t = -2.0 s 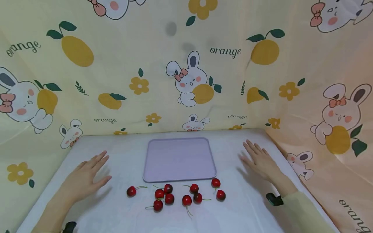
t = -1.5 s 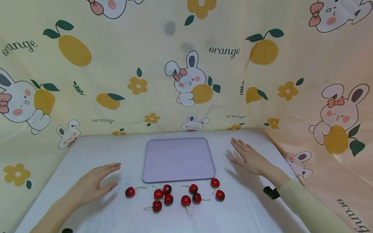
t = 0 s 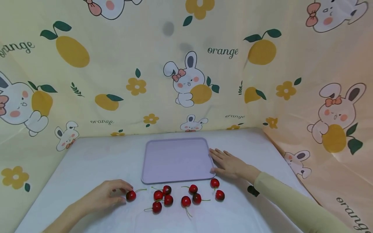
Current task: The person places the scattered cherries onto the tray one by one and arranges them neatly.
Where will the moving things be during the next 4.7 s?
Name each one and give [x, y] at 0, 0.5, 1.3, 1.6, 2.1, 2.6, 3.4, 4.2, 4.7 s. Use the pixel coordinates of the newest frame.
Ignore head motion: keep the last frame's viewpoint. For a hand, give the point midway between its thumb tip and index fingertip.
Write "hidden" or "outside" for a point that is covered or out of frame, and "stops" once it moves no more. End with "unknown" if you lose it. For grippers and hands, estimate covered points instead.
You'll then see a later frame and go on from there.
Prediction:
red cherry: [131, 195] [133, 197] [133, 194] [134, 187] [142, 169] [148, 153] [152, 149] stops
left hand: [134, 195] [138, 196] [137, 195] [139, 187] [147, 170] [152, 153] [155, 149] stops

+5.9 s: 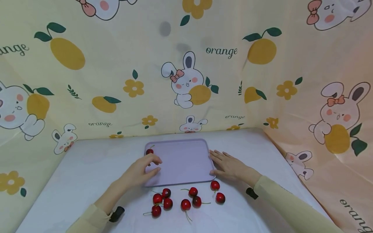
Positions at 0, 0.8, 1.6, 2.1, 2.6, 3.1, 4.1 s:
red cherry: [156, 210] [156, 210] [157, 210] [157, 211] [156, 211] [155, 211] [153, 180]
left hand: [164, 167] [162, 201] [165, 212] [166, 216] [165, 217] [164, 216] [159, 185]

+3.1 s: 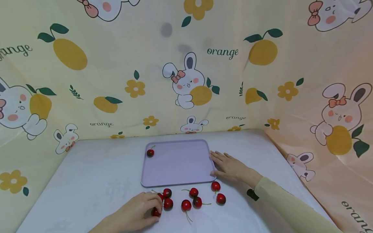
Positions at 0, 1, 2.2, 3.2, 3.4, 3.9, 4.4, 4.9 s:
red cherry: [156, 212] [154, 180] [160, 150] stops
left hand: [164, 217] [159, 185] [165, 153] [166, 152] [166, 152] [167, 152] [165, 150] [164, 165]

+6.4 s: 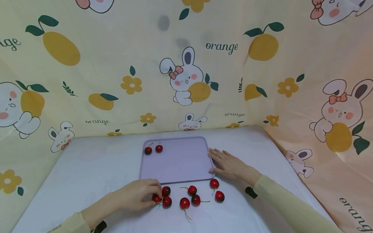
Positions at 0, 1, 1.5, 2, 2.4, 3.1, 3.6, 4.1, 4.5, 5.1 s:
red cherry: [156, 197] [158, 202] [163, 197] [162, 196] [164, 187] [166, 166] [168, 156] [168, 148] stops
red cherry: [167, 202] [169, 201] [173, 197] [176, 202] stops
left hand: [162, 201] [163, 203] [168, 198] [168, 197] [169, 188] [171, 168] [173, 159] [173, 151] stops

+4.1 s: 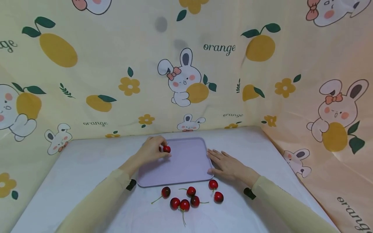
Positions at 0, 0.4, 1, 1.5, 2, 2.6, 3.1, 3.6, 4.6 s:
left hand: [172, 152] [172, 150] [171, 151] [171, 151] [169, 148] [169, 172] [171, 189] [171, 195] [171, 194]

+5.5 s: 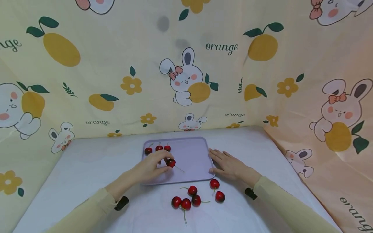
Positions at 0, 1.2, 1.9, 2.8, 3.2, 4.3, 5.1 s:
red cherry: [171, 163] [175, 143] [178, 147] stops
left hand: [176, 164] [180, 143] [183, 149] [182, 149] [182, 149] [184, 181] [180, 205]

